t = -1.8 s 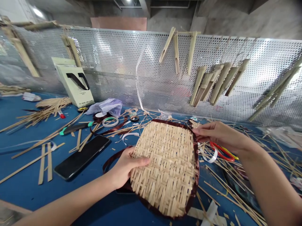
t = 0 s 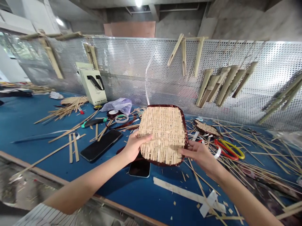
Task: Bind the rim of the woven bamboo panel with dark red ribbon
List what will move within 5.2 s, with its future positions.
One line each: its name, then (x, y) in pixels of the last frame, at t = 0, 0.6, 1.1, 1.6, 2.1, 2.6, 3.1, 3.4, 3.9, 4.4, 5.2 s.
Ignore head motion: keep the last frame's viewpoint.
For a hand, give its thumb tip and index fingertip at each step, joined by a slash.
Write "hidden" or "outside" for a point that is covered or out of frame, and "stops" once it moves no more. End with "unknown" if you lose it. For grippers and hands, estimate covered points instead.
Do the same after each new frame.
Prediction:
woven bamboo panel: (163, 134) (162, 116) (175, 125) (175, 131) (175, 133) (176, 132) (174, 134) (175, 134) (180, 129) (182, 129) (183, 129)
dark red ribbon: (186, 139) (156, 131) (150, 127) (152, 127) (152, 127) (152, 126) (149, 128) (150, 128) (156, 125) (158, 124) (162, 126)
left hand: (153, 136)/(151, 130) (172, 135)/(172, 125) (159, 134)/(161, 124) (156, 107)/(159, 108) (162, 108)/(163, 109) (169, 100)/(169, 103) (177, 107)/(177, 108) (178, 104)/(176, 109) (169, 104)/(169, 103) (164, 99)/(166, 103) (166, 116)/(167, 117)
right hand: (180, 150)/(174, 141) (175, 144)/(168, 130) (192, 134)/(193, 128) (187, 147)/(184, 144) (185, 148)/(182, 147) (186, 148)/(183, 146) (186, 150)/(181, 147) (185, 150)/(181, 147) (188, 147)/(186, 146) (189, 147)/(187, 143) (191, 145)/(189, 143)

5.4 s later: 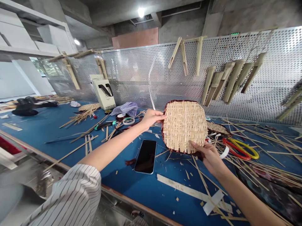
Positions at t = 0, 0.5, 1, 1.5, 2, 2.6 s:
left hand: (168, 117)/(168, 117) (166, 120)/(168, 120) (165, 123)/(167, 121) (165, 123)/(166, 121) (167, 133)/(168, 131) (165, 131)/(166, 127)

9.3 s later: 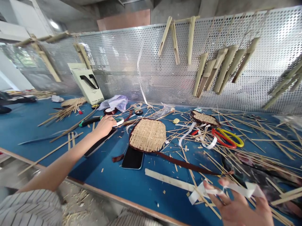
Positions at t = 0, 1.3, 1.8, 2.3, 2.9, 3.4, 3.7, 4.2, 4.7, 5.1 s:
dark red ribbon: (185, 164) (185, 164) (184, 163) (170, 161) (169, 162) (169, 164) (170, 165) (171, 165) (172, 167) (187, 168)
strip of white double-sided tape: (231, 187) (181, 222) (193, 190) (200, 171) (168, 152) (168, 158) (169, 158) (167, 159) (169, 161) (169, 162)
left hand: (116, 118)/(119, 123) (145, 192)/(167, 211) (161, 174)/(165, 158) (162, 193)/(163, 166) (158, 192)/(162, 168) (158, 191)/(162, 168) (158, 191)/(161, 168) (158, 192)/(161, 168) (159, 191)/(161, 167) (168, 188)/(170, 162)

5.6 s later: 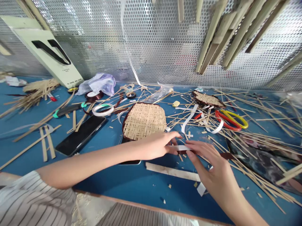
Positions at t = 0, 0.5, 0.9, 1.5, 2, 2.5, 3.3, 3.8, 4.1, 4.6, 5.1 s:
dark red ribbon: (183, 152) (185, 156) (191, 150) (194, 129) (194, 134) (195, 145) (191, 145) (186, 140) (183, 142) (180, 144) (180, 141)
strip of white double-sided tape: (182, 148) (184, 151) (180, 143) (181, 130) hidden hidden (189, 139) (184, 135) (183, 136) hidden hidden
left hand: (177, 151)/(184, 139) (179, 154)/(189, 145) (177, 144)/(189, 133) (174, 139)/(186, 111) (188, 142)/(188, 146) unknown
right hand: (190, 151)/(185, 148) (194, 156)/(186, 150) (234, 133)/(246, 111) (195, 134)/(193, 128) (200, 124)/(201, 135) (205, 130)/(202, 135) (194, 147)/(193, 150) (188, 137)/(182, 140) (184, 142)/(179, 144) (181, 143)/(180, 152) (181, 142)/(181, 151)

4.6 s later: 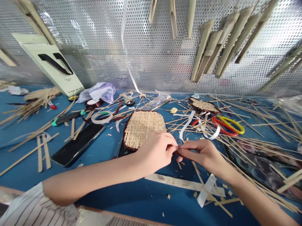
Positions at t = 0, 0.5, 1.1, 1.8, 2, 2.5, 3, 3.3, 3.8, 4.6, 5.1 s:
dark red ribbon: (178, 152) (178, 148) (176, 149) (177, 148) (175, 150) (183, 152) (187, 153) (187, 156) (169, 153) (173, 158) (191, 160)
strip of white double-sided tape: hidden hidden (170, 152) (169, 153) (165, 155) (176, 149) (178, 149) (175, 153) (164, 150) (170, 154) (175, 154)
left hand: (175, 146)/(180, 154) (173, 145)/(177, 153) (175, 143)/(178, 150) (176, 142)/(175, 150) (174, 143)/(174, 150) (172, 144)/(182, 143) (159, 148)/(173, 147) (154, 145)/(168, 145) (151, 175)/(158, 170) (139, 160)/(146, 158) (196, 181)/(190, 175)
right hand: (178, 150)/(178, 159) (179, 150)/(179, 159) (179, 147)/(177, 155) (180, 147)/(178, 157) (179, 148)/(180, 159) (191, 151)/(186, 151) (201, 144)/(198, 150) (204, 138)/(203, 135) (162, 152)/(166, 147) (171, 159)/(169, 145) (194, 150)/(190, 142)

